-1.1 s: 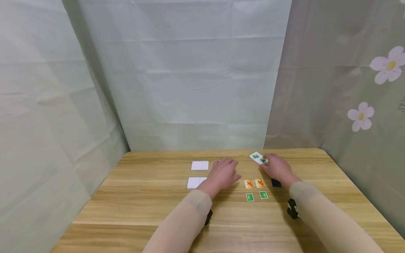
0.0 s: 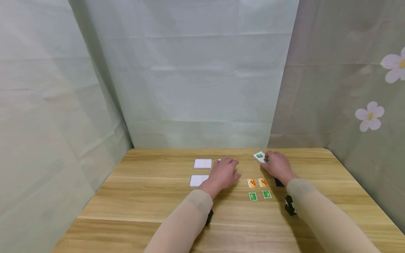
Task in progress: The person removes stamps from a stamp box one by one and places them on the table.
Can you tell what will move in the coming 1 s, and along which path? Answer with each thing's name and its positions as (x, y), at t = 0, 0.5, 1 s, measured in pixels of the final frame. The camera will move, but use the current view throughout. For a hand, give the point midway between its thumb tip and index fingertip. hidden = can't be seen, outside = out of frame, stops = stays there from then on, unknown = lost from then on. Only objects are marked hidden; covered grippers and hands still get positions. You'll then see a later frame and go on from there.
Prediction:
white stamp box base: (262, 157) (261, 160) (253, 165)
clear plastic box lid: (262, 157) (261, 159) (253, 165)
green stamp: (266, 159) (266, 162) (258, 167)
green stamp: (259, 156) (258, 158) (249, 163)
left hand: (233, 168) (229, 169) (223, 173)
right hand: (258, 162) (256, 165) (250, 171)

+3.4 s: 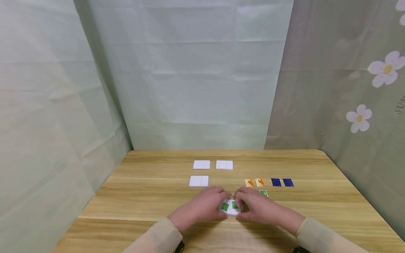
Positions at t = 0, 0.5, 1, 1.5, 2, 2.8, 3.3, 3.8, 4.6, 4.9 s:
clear plastic box lid: (230, 206) (231, 206) (231, 206) (231, 206) (231, 206) (231, 205) (231, 204) (228, 191) (227, 185) (227, 185)
left hand: (222, 207) (222, 207) (223, 209) (223, 209) (223, 210) (222, 209) (223, 206) (218, 192) (219, 185) (220, 186)
right hand: (232, 214) (232, 214) (232, 215) (232, 215) (233, 216) (234, 214) (233, 213) (238, 205) stops

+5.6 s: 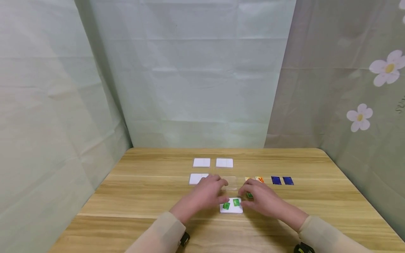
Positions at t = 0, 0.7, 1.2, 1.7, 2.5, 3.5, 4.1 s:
green stamp: (236, 202) (236, 202) (236, 202) (237, 202) (236, 200) (247, 192) (269, 188)
left hand: (221, 194) (220, 204) (219, 207) stops
right hand: (233, 202) (231, 201) (231, 202) (230, 203) (230, 202) (242, 193) (263, 187)

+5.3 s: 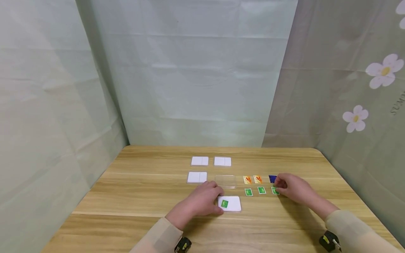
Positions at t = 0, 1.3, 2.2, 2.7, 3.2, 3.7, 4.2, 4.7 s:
right hand: (270, 190) (233, 194) (221, 201) (220, 202) (220, 201) (221, 199) (221, 198) (223, 196)

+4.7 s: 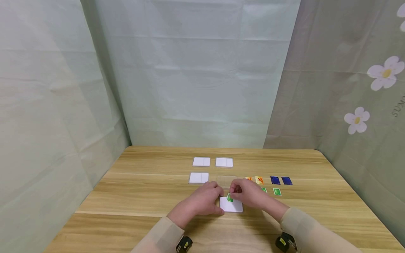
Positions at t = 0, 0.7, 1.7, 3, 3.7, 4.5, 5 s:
green stamp: (230, 197) (251, 189) (285, 185) (290, 191) (290, 191) hidden hidden
left hand: (216, 207) (216, 207) (216, 206) (217, 206) (217, 206) (215, 182) (215, 181)
right hand: (225, 196) (245, 187) (277, 183) (282, 189) (282, 188) (263, 178) (246, 179)

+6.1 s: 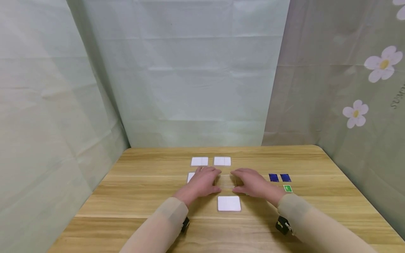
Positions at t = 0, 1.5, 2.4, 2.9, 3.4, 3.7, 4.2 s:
clear plastic box lid: (226, 181) (229, 186) (229, 200) stops
left hand: (214, 181) (217, 186) (218, 201) (219, 204) stops
right hand: (225, 182) (227, 187) (229, 202) (228, 204) stops

